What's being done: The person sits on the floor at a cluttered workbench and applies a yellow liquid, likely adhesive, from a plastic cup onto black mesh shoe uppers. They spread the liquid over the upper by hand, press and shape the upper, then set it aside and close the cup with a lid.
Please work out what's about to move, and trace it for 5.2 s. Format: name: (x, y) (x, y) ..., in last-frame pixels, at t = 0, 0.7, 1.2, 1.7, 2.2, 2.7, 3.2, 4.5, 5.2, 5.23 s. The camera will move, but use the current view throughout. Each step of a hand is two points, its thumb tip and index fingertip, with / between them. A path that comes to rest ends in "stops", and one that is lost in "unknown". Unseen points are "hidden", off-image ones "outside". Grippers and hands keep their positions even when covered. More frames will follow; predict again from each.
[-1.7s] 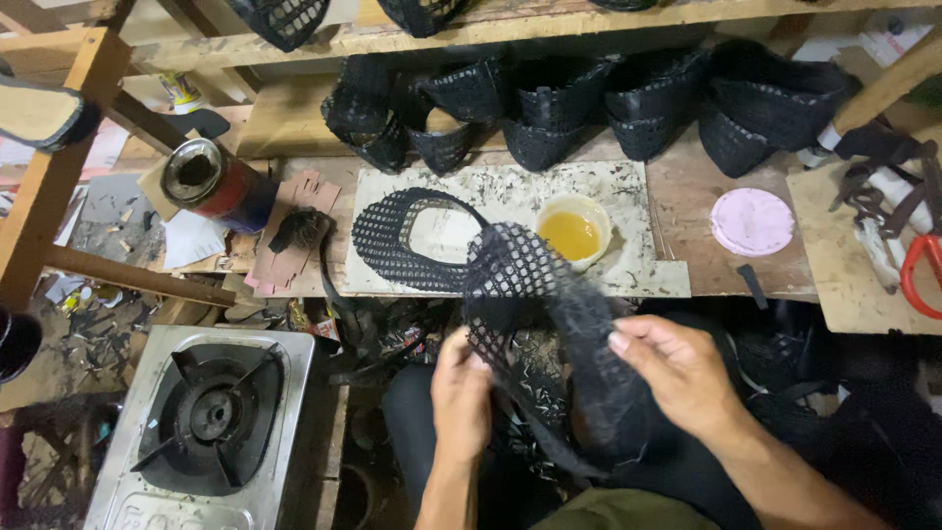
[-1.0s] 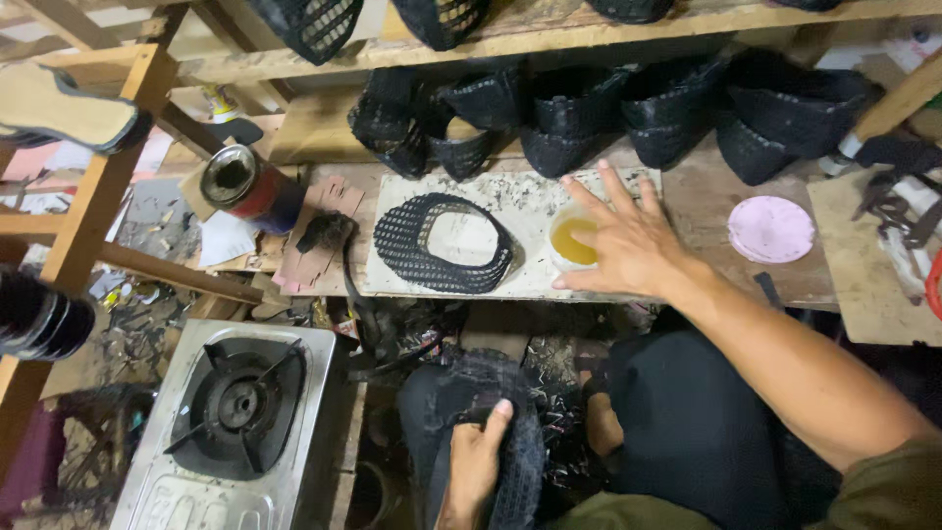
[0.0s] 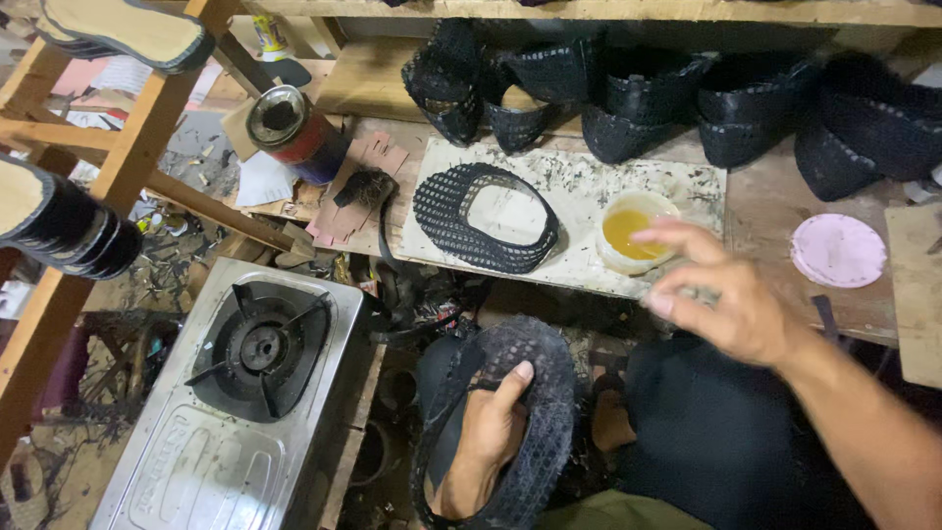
black mesh shoe upper: (512, 412) (500, 410) (503, 416) (493, 424) (476, 413) (491, 423) (472, 409) (526, 391) (549, 407) (550, 406)
left hand: (524, 368)/(533, 346) (528, 376)/(542, 351) (536, 393)/(547, 364) (522, 377)/(533, 361) (530, 388)/(547, 369) (553, 409)/(572, 380) (521, 371)/(537, 358) (548, 363)/(562, 351) (575, 385)/(597, 372) (574, 383)/(596, 369)
right hand: (659, 312)/(655, 310) (609, 369)/(584, 356) (615, 357)/(585, 348) (609, 276)/(618, 232) (641, 358)/(623, 347) (633, 386)/(604, 382) (625, 373)/(594, 374) (616, 372)/(595, 339) (633, 361)/(602, 347) (631, 364)/(600, 352)

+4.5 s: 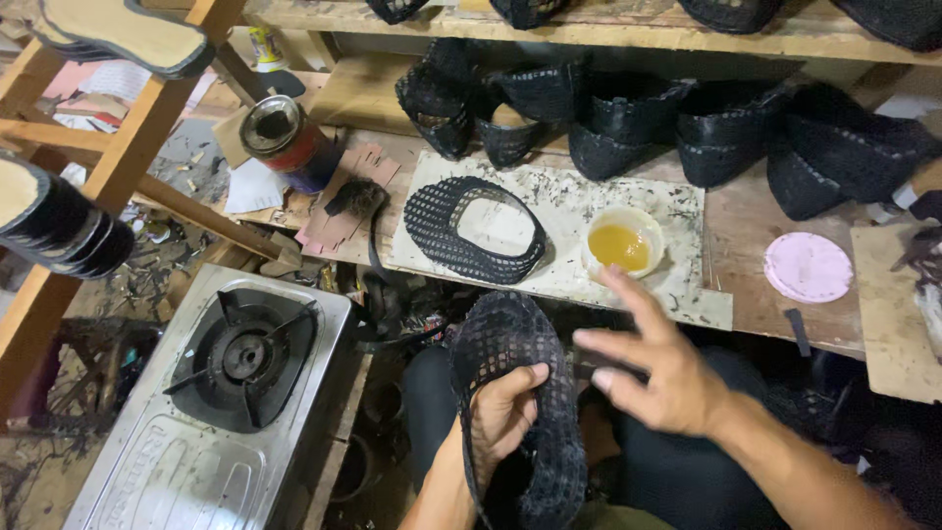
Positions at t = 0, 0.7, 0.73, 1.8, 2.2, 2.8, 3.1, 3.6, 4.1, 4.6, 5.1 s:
black mesh shoe upper: (518, 400) (541, 415) (542, 414) (509, 408) (511, 395) (522, 405) (515, 397) (493, 383) (507, 393) (508, 392) (512, 385)
left hand: (540, 372)/(554, 360) (567, 394)/(588, 380) (565, 392)/(587, 378) (507, 387)/(512, 382) (528, 366)/(540, 357) (545, 379)/(562, 371) (531, 349)/(544, 353) (520, 387)/(509, 405) (525, 369)/(529, 364) (543, 372)/(554, 362) (541, 361)/(547, 351)
right hand: (606, 381)/(586, 347) (623, 370)/(592, 355) (621, 373)/(591, 359) (602, 289)/(619, 255) (598, 387)/(580, 361) (607, 379)/(575, 369) (591, 405)/(573, 369) (593, 294)/(608, 248) (612, 372)/(599, 354) (607, 396)/(578, 390) (588, 408)/(573, 358)

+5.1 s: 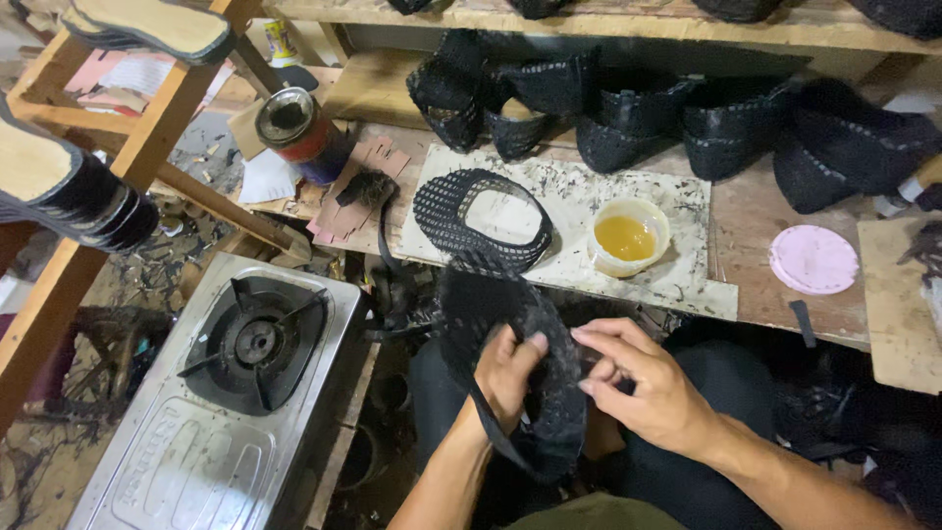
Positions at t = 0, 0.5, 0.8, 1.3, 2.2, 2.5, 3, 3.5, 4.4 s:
black mesh shoe upper: (515, 368) (511, 417) (476, 361) (509, 358) (493, 357) (503, 391) (524, 369) (538, 380) (484, 429)
left hand: (544, 345)/(550, 336) (511, 381)/(516, 375) (501, 356)/(517, 350) (534, 351)/(551, 340) (520, 369)/(530, 363) (497, 360)/(506, 359) (532, 358)/(546, 335) (530, 353)/(547, 344) (497, 353)/(507, 347)
right hand: (589, 389)/(575, 340) (606, 282)/(620, 239) (617, 321)/(622, 316) (601, 386)/(570, 372) (599, 278)/(612, 237) (618, 275)/(635, 249) (598, 384)/(562, 358) (606, 398)/(575, 389) (621, 276)/(641, 266)

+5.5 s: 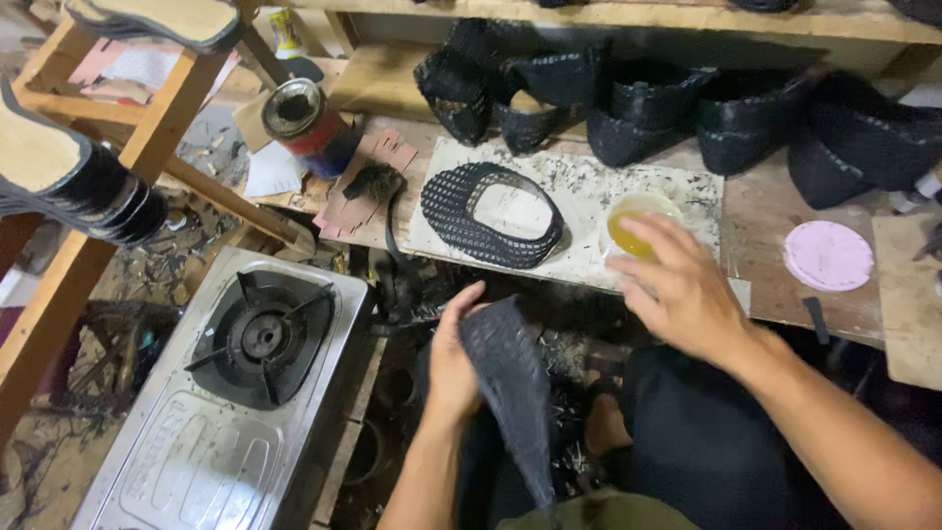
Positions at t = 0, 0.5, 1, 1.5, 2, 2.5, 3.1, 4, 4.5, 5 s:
black mesh shoe upper: (509, 390) (483, 397) (535, 398) (516, 386) (509, 385) (515, 381) (522, 389) (509, 387) (520, 388) (521, 385)
left hand: (488, 325)/(486, 300) (489, 305)/(496, 305) (530, 308)/(551, 310) (498, 295)/(518, 287) (513, 313)/(515, 304) (521, 303)/(530, 287) (530, 316)/(544, 302) (527, 350)/(541, 352) (543, 350)/(561, 347) (539, 346)/(557, 344)
right hand: (626, 290)/(613, 264) (628, 264)/(646, 274) (602, 332)/(569, 304) (602, 356)/(567, 345) (600, 267)/(615, 229) (617, 316)/(605, 299) (608, 339)/(571, 327) (639, 275)/(654, 257) (602, 364)/(565, 343) (601, 378)/(582, 346)

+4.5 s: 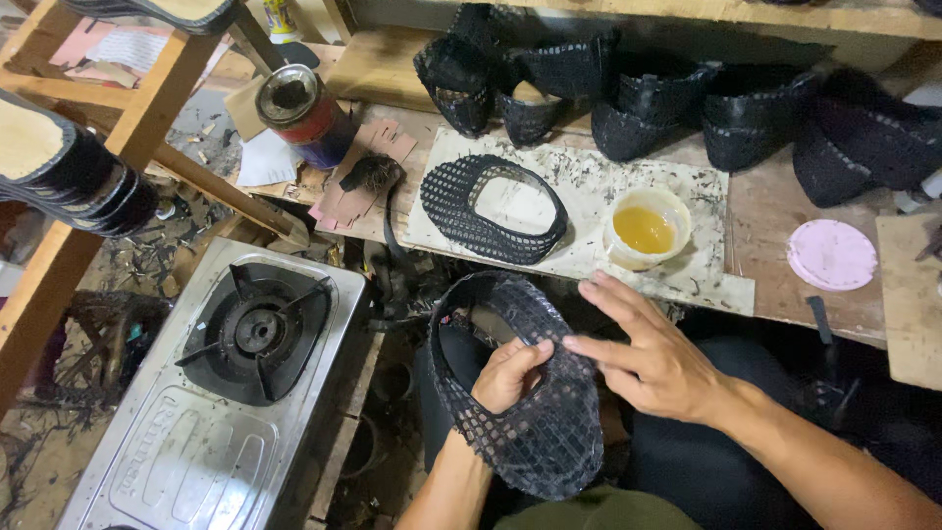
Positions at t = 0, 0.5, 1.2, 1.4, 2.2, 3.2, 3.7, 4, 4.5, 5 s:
black mesh shoe upper: (521, 386) (522, 383) (520, 392) (497, 383) (508, 398) (508, 404) (502, 400) (504, 400) (502, 405) (528, 414)
left hand: (544, 348)/(563, 345) (541, 344)/(559, 341) (540, 363)/(540, 388) (522, 355)/(543, 367) (553, 377)/(577, 375) (557, 384)/(580, 379) (547, 375)/(572, 373) (548, 370)/(571, 364) (544, 374)/(573, 369) (556, 353)/(586, 347)
right hand: (605, 363)/(569, 342) (604, 377)/(585, 345) (619, 363)/(580, 343) (635, 309)/(617, 284) (625, 379)/(588, 357) (639, 378)/(603, 360) (640, 388)/(604, 360) (641, 398)/(606, 368) (643, 404)/(627, 379) (649, 435)/(649, 395)

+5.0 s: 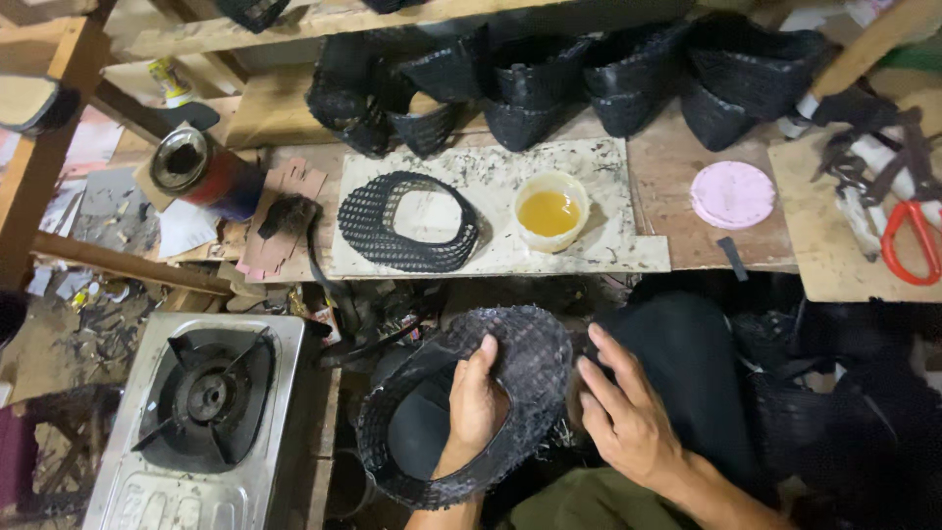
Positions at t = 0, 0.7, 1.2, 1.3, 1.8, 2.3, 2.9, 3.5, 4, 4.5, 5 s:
black mesh shoe upper: (471, 405) (512, 404) (784, 474) (848, 525) hidden hidden hidden hidden hidden hidden hidden
black mesh shoe upper: (408, 221) (408, 221) (408, 221) (408, 221) (408, 221) (408, 221) (415, 274) (470, 380) (454, 402) (459, 405) (480, 389)
left hand: (487, 340)/(515, 327) (501, 364)/(462, 345) (585, 396)/(583, 349) (563, 387)/(560, 343) (539, 384)/(536, 345) (497, 335)/(470, 285) (465, 320)/(462, 310) (456, 347)/(471, 358) (439, 359)/(467, 359) (449, 355)/(465, 346) (493, 354)/(509, 331)
right hand: (591, 397)/(580, 359) outside/(601, 420) outside outside outside (770, 460)/(835, 441) (698, 388)/(710, 350) (546, 392)/(534, 328) (541, 267)/(549, 228) (551, 257)/(577, 258) (535, 345)/(501, 320)

